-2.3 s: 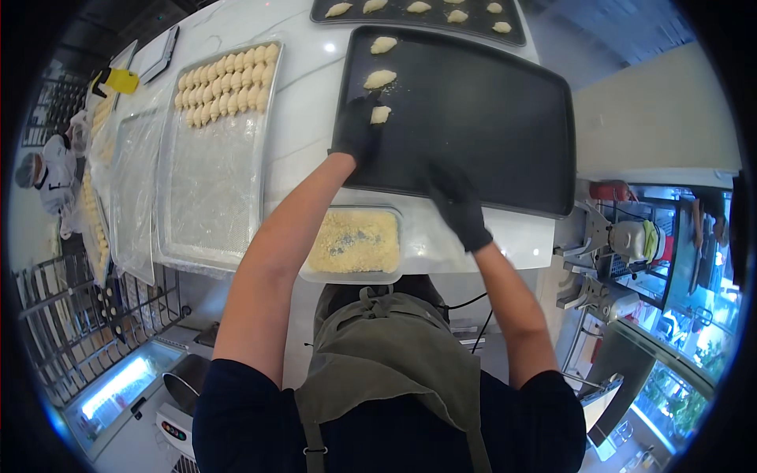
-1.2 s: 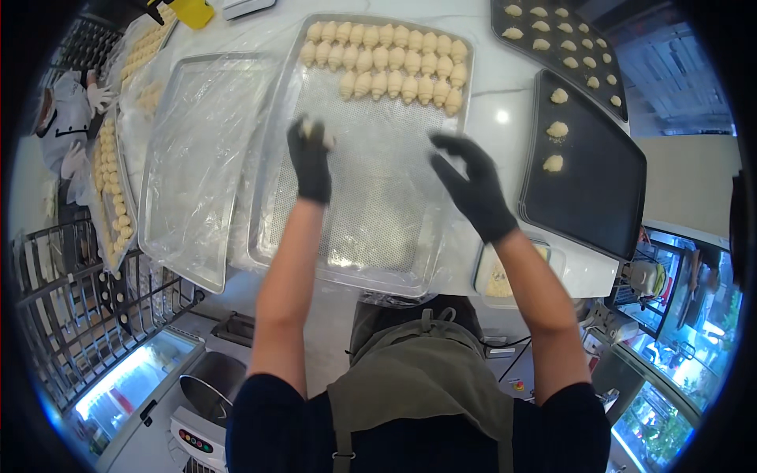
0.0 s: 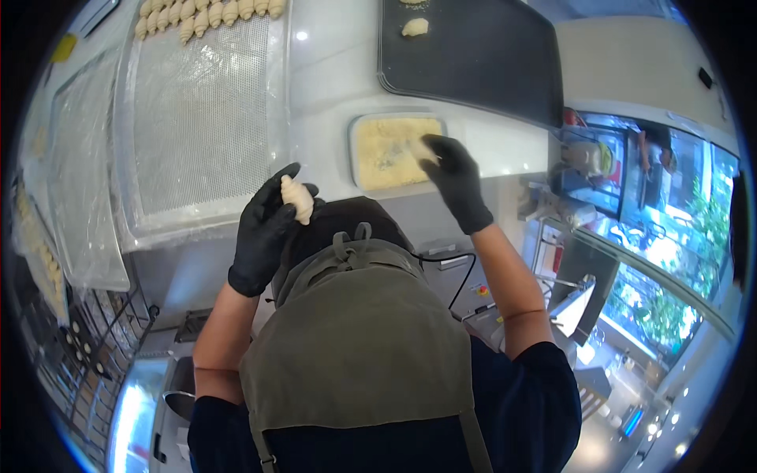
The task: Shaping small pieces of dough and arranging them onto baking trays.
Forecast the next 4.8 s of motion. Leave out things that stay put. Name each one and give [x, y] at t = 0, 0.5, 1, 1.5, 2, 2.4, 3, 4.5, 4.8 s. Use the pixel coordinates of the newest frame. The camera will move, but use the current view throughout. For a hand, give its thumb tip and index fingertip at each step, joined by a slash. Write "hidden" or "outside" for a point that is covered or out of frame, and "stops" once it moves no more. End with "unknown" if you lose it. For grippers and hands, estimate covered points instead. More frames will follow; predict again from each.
small rolled dough piece: [297, 199] [345, 235] [350, 239] [351, 216] [388, 167] hidden hidden [427, 157] [417, 162]
small rolled dough piece: [423, 151] hidden hidden hidden [455, 145] [482, 168] [488, 168] [468, 149] [454, 150]
left hand: [288, 209]/[289, 169] [325, 231]/[314, 201] [334, 235]/[317, 204] [335, 219]/[323, 186] [378, 179]/[375, 146] [410, 163]/[417, 144] [404, 170]/[421, 157] [410, 154]/[415, 139] [399, 160]/[403, 145]
right hand: [425, 167]/[429, 142] [372, 155]/[363, 137] [370, 147]/[360, 132] [365, 149]/[355, 133] [455, 155]/[452, 126] [490, 176]/[483, 148] [491, 179]/[488, 150] [456, 162]/[467, 137] [444, 160]/[449, 136]

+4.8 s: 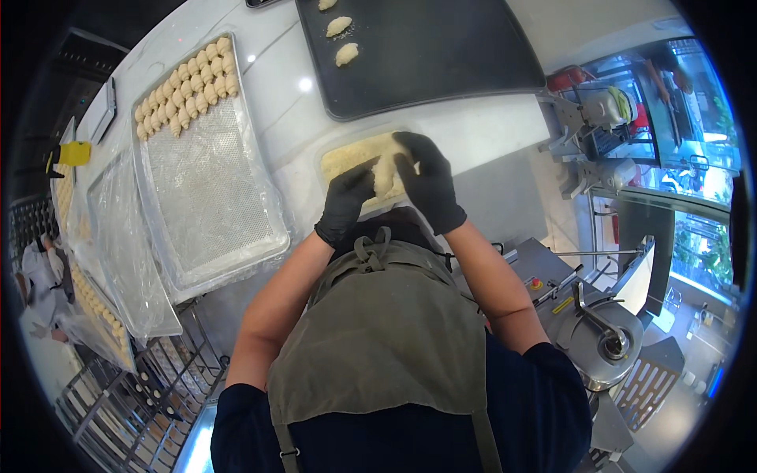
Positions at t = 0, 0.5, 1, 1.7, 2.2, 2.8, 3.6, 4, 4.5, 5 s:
small rolled dough piece: [383, 176] [363, 167] [365, 84] [357, 90] stops
small rolled dough piece: [400, 154] [406, 180] [435, 105] [415, 77] [407, 73] stops
small rolled dough piece: [175, 125] [175, 125] [175, 125] [175, 125] [175, 125] [175, 125] [175, 125] [175, 125] [188, 114] [186, 214]
left hand: [370, 179]/[373, 165] [368, 184]/[367, 156] [366, 91]/[363, 69] [403, 87]/[395, 67] [406, 73]/[403, 52] [407, 80]/[404, 53] [387, 182]/[381, 167] [231, 145]/[219, 139] [190, 109]/[185, 117] [179, 213]/[183, 200]
right hand: [400, 166]/[395, 142] [415, 185]/[404, 163] [435, 122]/[430, 96] [432, 70]/[419, 59] [425, 69]/[414, 59] [422, 68]/[415, 60] [396, 175]/[393, 169] [390, 182]/[386, 180] [439, 166]/[449, 151] [280, 135]/[274, 123]

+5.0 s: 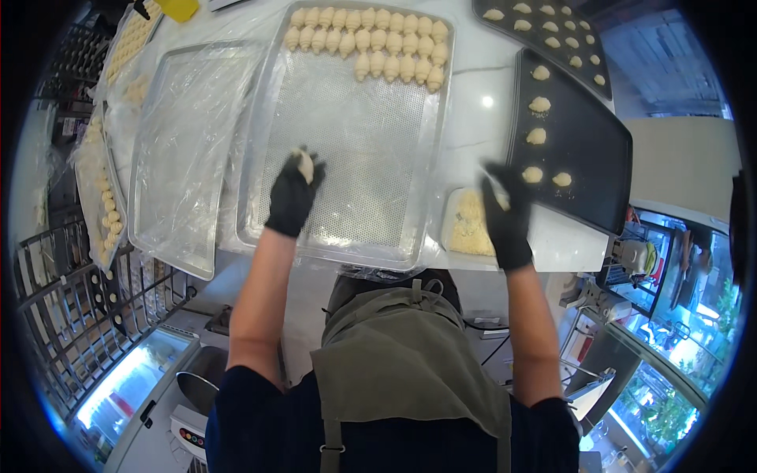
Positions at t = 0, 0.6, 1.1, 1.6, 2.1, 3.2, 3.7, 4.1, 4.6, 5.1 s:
small rolled dough piece: [305, 166] [299, 240] [421, 226] [436, 250] [435, 256] [454, 241] hidden hidden hidden [487, 220]
small rolled dough piece: [362, 65] [371, 102] [517, 239] hidden hidden [494, 232] [548, 248] [541, 252] [535, 247] [536, 246]
left hand: [299, 159]/[306, 146] [301, 242]/[300, 221] [414, 240]/[412, 213] [433, 258]/[426, 231] [433, 266]/[429, 239] [452, 255]/[452, 225] [483, 241]/[489, 221] [485, 234]/[501, 220] [485, 234]/[498, 226] [480, 222]/[494, 210]
right hand: [486, 184]/[490, 170] [370, 106]/[368, 86] [505, 245]/[512, 226] [472, 218]/[474, 207] [463, 220]/[465, 210] [501, 236]/[493, 217] [551, 258]/[549, 234] [545, 261]/[545, 240] [541, 253]/[540, 235] [542, 252]/[543, 236]

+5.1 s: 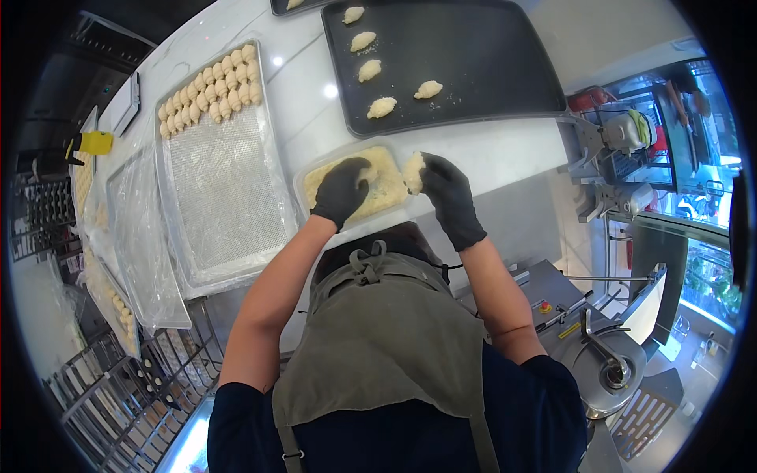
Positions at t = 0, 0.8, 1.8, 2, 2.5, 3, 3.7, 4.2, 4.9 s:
small rolled dough piece: [367, 176] [343, 188] [353, 94] [394, 27] [401, 25] stops
small rolled dough piece: [413, 173] [353, 172] [422, 78] [416, 68] [421, 63] [415, 58] stops
small rolled dough piece: [215, 111] [215, 111] [215, 111] [215, 111] [215, 111] [228, 114] [207, 234] hidden hidden
small rolled dough piece: [225, 108] [225, 108] [225, 108] [225, 108] [225, 108] [225, 108] [229, 135] [422, 166] hidden
left hand: [361, 182]/[367, 163] [333, 187]/[340, 175] [365, 111]/[357, 85] [402, 35]/[396, 22] [389, 31]/[382, 15] [224, 110]/[218, 120] [209, 240]/[210, 221] [348, 188]/[337, 168] [346, 191]/[338, 168]
right hand: [423, 175]/[419, 158] [355, 181]/[348, 160] [428, 74]/[425, 76] [414, 62]/[408, 59] [428, 69]/[418, 55] [338, 90]/[325, 74] [240, 137]/[225, 128] [430, 182]/[428, 151] [372, 163]/[369, 160]

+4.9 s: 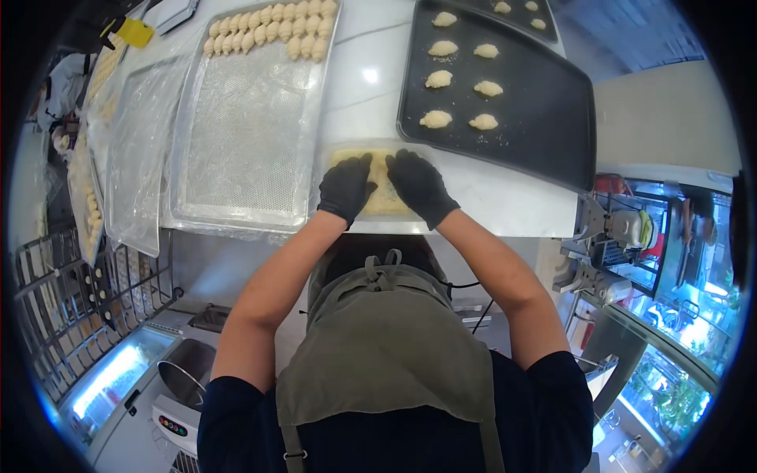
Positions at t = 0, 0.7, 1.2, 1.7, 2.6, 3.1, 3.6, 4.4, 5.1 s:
small rolled dough piece: hidden hidden hidden hidden [372, 181] [371, 178] [365, 169] [399, 134] [480, 33]
small rolled dough piece: hidden hidden hidden hidden [385, 157] [378, 189] [404, 193] [523, 160] [519, 51]
left hand: [367, 182]/[368, 157] [369, 177]/[368, 163] [390, 161]/[383, 160] [388, 157]/[383, 157] [370, 186]/[375, 163] [364, 190]/[372, 168] [366, 180]/[376, 160] [402, 151]/[408, 122] [486, 42]/[484, 26]
right hand: [403, 167]/[402, 163] [394, 171]/[394, 168] [414, 165]/[413, 151] [405, 168]/[404, 154] [385, 167]/[387, 145] [379, 190]/[380, 169] [397, 200]/[406, 175] [527, 169]/[525, 151] [531, 56]/[524, 46]

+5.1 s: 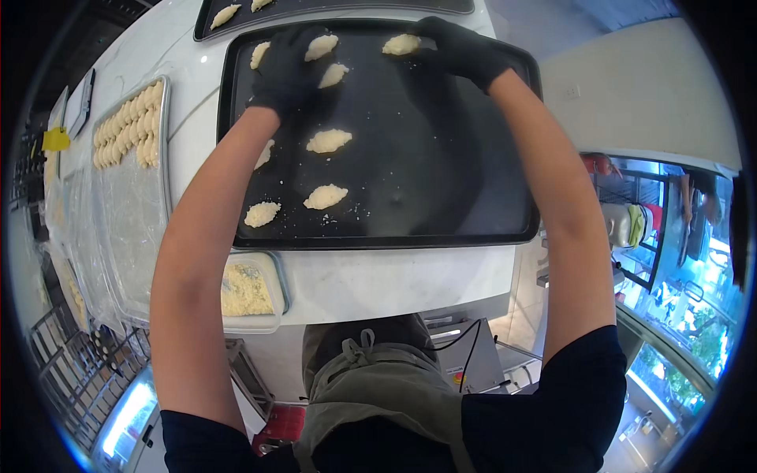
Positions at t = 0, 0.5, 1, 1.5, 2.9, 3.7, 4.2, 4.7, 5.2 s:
small rolled dough piece: [142, 154] [142, 154] [158, 139] [146, 266] [197, 327] [212, 314] [211, 311] [207, 308] hidden
small rolled dough piece: [148, 151] [148, 151] [148, 151] [165, 121] hidden hidden hidden [243, 277] [262, 306]
left hand: [327, 59]/[323, 36] [337, 86]/[329, 62] [156, 140]/[153, 143] [132, 269]/[139, 251] [183, 336]/[185, 314] [205, 326]/[202, 303] [207, 326]/[200, 303] [208, 324]/[197, 300] [252, 301]/[259, 282]
right hand: [415, 50]/[406, 35] [406, 56]/[389, 27] [203, 201]/[196, 178] [161, 151]/[162, 127] [223, 289]/[217, 277] [229, 295]/[219, 278] [256, 300]/[243, 288] [249, 295]/[235, 273] [275, 324]/[267, 294]

